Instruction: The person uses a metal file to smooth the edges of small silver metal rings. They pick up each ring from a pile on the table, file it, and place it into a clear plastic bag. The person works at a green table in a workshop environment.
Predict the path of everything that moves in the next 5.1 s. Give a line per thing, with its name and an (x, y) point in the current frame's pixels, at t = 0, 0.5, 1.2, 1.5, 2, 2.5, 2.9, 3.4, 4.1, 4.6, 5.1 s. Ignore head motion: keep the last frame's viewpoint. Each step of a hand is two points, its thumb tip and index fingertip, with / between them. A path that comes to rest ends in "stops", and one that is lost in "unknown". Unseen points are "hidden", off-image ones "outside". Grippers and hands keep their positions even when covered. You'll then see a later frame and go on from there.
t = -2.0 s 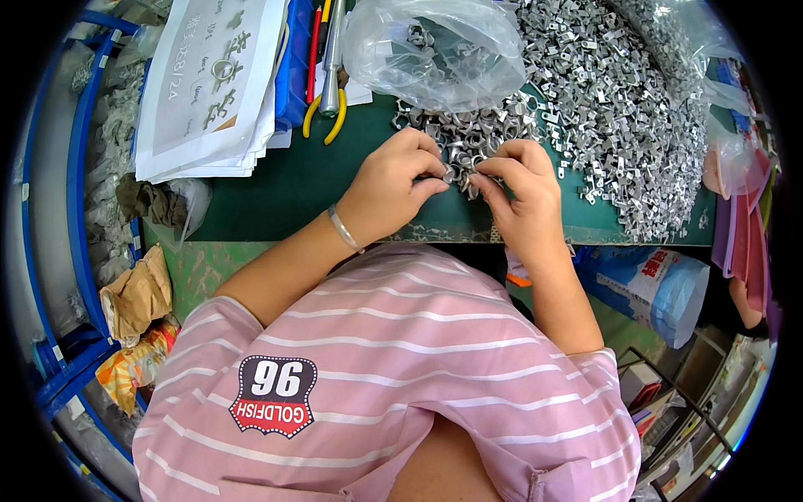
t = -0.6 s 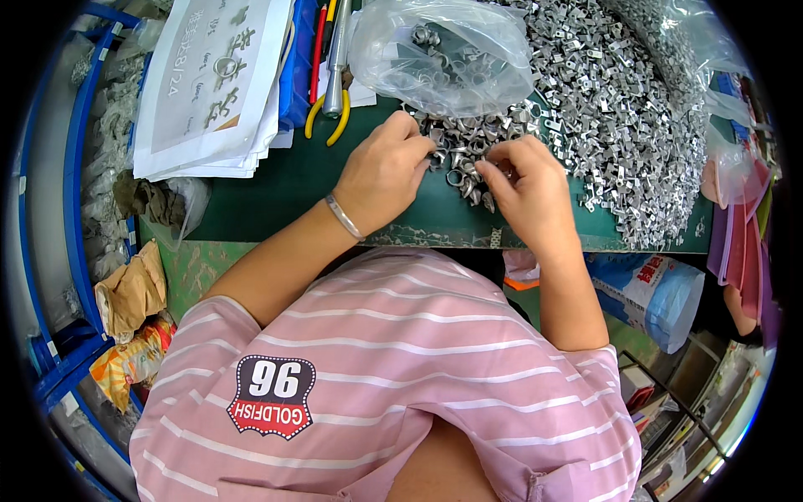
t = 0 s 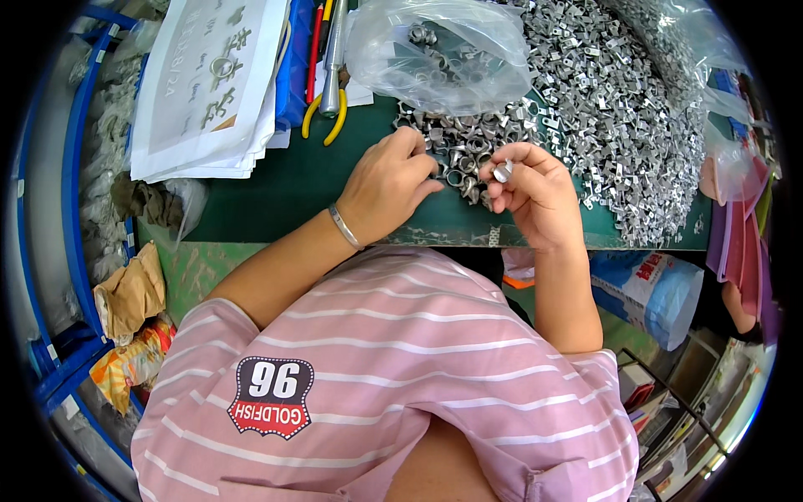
silver metal ring: (438, 171) (446, 73) hidden hidden hidden hidden hidden hidden hidden hidden hidden
silver metal ring: (503, 172) (465, 93) hidden hidden hidden hidden hidden hidden hidden hidden hidden
silver metal ring: hidden hidden (482, 147) (477, 179) hidden hidden hidden hidden hidden hidden hidden
silver metal ring: hidden hidden hidden hidden hidden (470, 131) (474, 166) (472, 165) hidden hidden hidden
silver metal ring: hidden hidden hidden hidden hidden hidden hidden hidden (439, 150) (457, 120) hidden
left hand: (432, 183)/(431, 168) (438, 92)/(430, 72) (428, 158)/(429, 149) (435, 170)/(442, 164) (420, 85)/(424, 66) (430, 163)/(431, 150) (429, 159)/(433, 143) (420, 141)/(425, 128) (419, 142)/(422, 131) (412, 122)/(420, 105) (406, 125)/(397, 106)
right hand: (506, 163)/(496, 154) (489, 112)/(478, 78) (486, 154)/(488, 145) (482, 170)/(468, 159) (503, 92)/(494, 67) (481, 132)/(482, 125) (476, 160)/(467, 149) (477, 157)/(466, 144) (447, 159)/(452, 154) (461, 134)/(456, 112) (462, 135)/(464, 123)

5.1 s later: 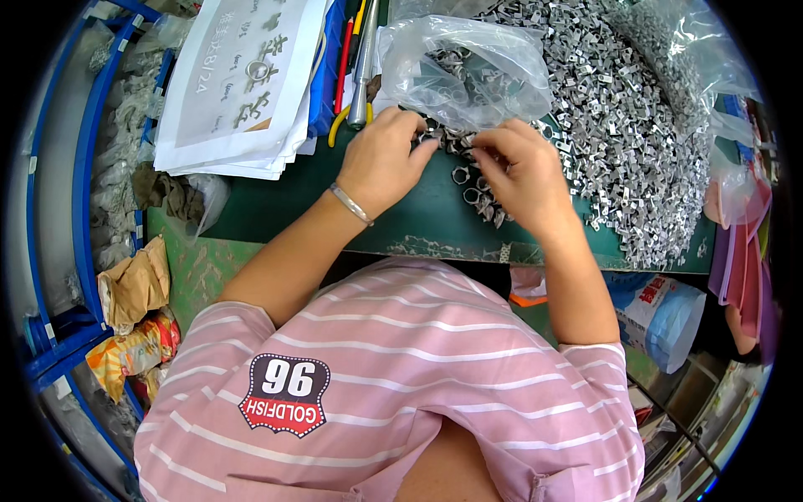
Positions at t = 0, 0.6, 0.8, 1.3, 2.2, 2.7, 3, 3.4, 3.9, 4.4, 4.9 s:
silver metal ring: (430, 134) (436, 164) (437, 154) hidden hidden hidden hidden hidden hidden hidden hidden
silver metal ring: (469, 146) (476, 165) (470, 169) hidden hidden hidden hidden hidden hidden hidden hidden
silver metal ring: hidden hidden hidden hidden hidden (458, 163) (456, 164) (456, 100) (459, 83) hidden hidden
silver metal ring: hidden hidden hidden hidden hidden (482, 153) (484, 168) (487, 99) hidden hidden hidden
left hand: (428, 141)/(421, 122) (433, 160)/(436, 148) (428, 152)/(431, 138) (424, 140)/(431, 124) (457, 76)/(455, 60) (452, 166)/(450, 150) (443, 155)/(452, 149) (441, 91)/(452, 85) (448, 75)/(449, 72) (446, 169)/(445, 161) (448, 174)/(456, 177)
right hand: (481, 154)/(484, 143) (483, 160)/(472, 147) (478, 162)/(466, 146) (451, 161)/(452, 154) (512, 77)/(509, 53) (491, 156)/(494, 147) (489, 176)/(492, 155) (491, 110)/(490, 88) (501, 115)/(492, 97) (512, 208)/(509, 194) (511, 185)/(500, 177)

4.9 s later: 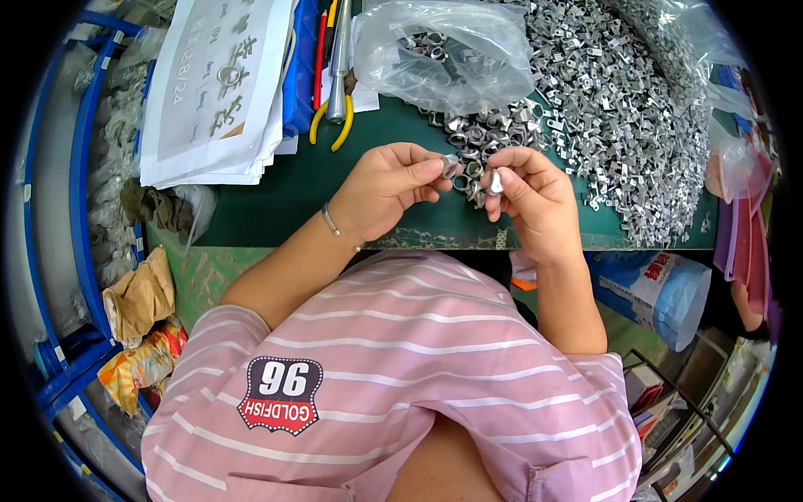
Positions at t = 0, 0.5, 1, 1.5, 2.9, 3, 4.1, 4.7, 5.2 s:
clear plastic bag: (442, 56) (442, 56) (442, 56) (442, 56) (434, 7) (436, 0) (438, 52) stops
silver metal ring: hidden hidden (467, 156) (485, 151) hidden hidden hidden hidden hidden
silver metal ring: hidden hidden hidden hidden hidden hidden (471, 213) (508, 195) hidden
left hand: (434, 161)/(444, 164) (450, 141)/(449, 125) (430, 147)/(427, 127) (449, 168)/(454, 153) (406, 91)/(422, 64) (408, 86)/(423, 58) (442, 205)/(443, 197) (458, 205)/(467, 189) (427, 45)/(434, 49)
right hand: (502, 169)/(489, 161) (497, 133)/(493, 123) (478, 165)/(477, 155) (488, 167)/(494, 155) (478, 113)/(463, 92) (481, 103)/(464, 79) (473, 224)/(488, 219) (526, 192)/(523, 180) (543, 195)/(546, 189)

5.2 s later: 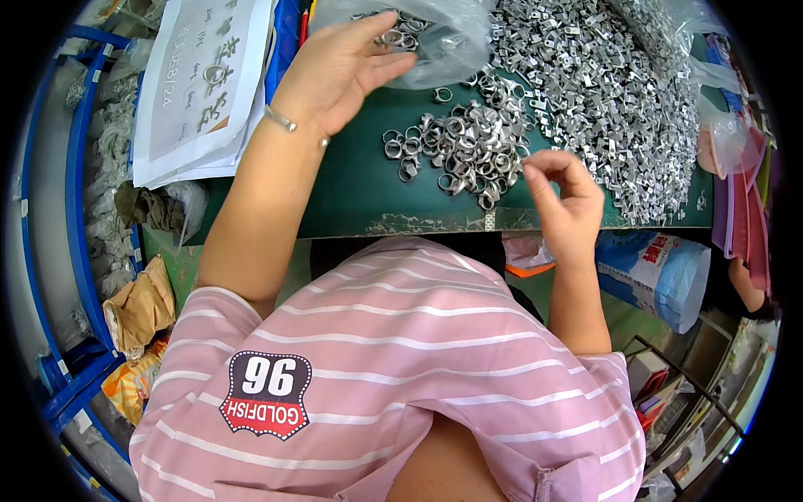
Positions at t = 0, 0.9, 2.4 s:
left hand: (398, 33)/(407, 38) (443, 181)/(442, 168) (433, 159)/(439, 150)
right hand: (527, 173)/(529, 166) (499, 190)/(499, 177) (491, 168)/(488, 160)

